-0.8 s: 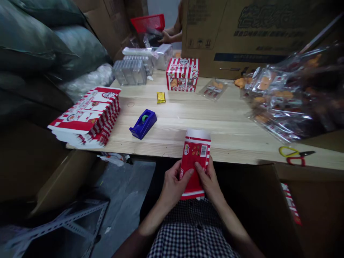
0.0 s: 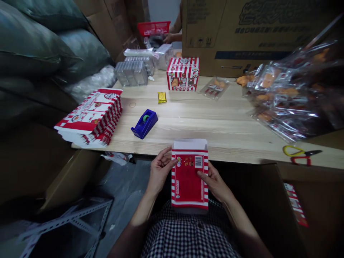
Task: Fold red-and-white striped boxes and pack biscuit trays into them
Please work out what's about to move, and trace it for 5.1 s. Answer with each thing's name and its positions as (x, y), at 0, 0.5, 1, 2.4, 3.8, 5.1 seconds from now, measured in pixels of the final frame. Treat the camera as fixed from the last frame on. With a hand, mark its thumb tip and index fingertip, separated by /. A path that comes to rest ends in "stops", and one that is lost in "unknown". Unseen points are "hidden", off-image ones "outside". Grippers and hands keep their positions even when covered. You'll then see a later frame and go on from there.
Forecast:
red-and-white striped folding box: (190, 177) (190, 177) (190, 175) (193, 191) stops
left hand: (176, 159)/(172, 147) (174, 160)/(174, 149) (173, 154)/(174, 145) (179, 162)/(179, 165) (184, 158)/(187, 150) (186, 156)/(188, 152)
right hand: (198, 170)/(197, 157) (205, 161)/(202, 151) (204, 154)/(210, 142) (207, 162)/(208, 167) (203, 159)/(197, 150) (204, 156)/(200, 154)

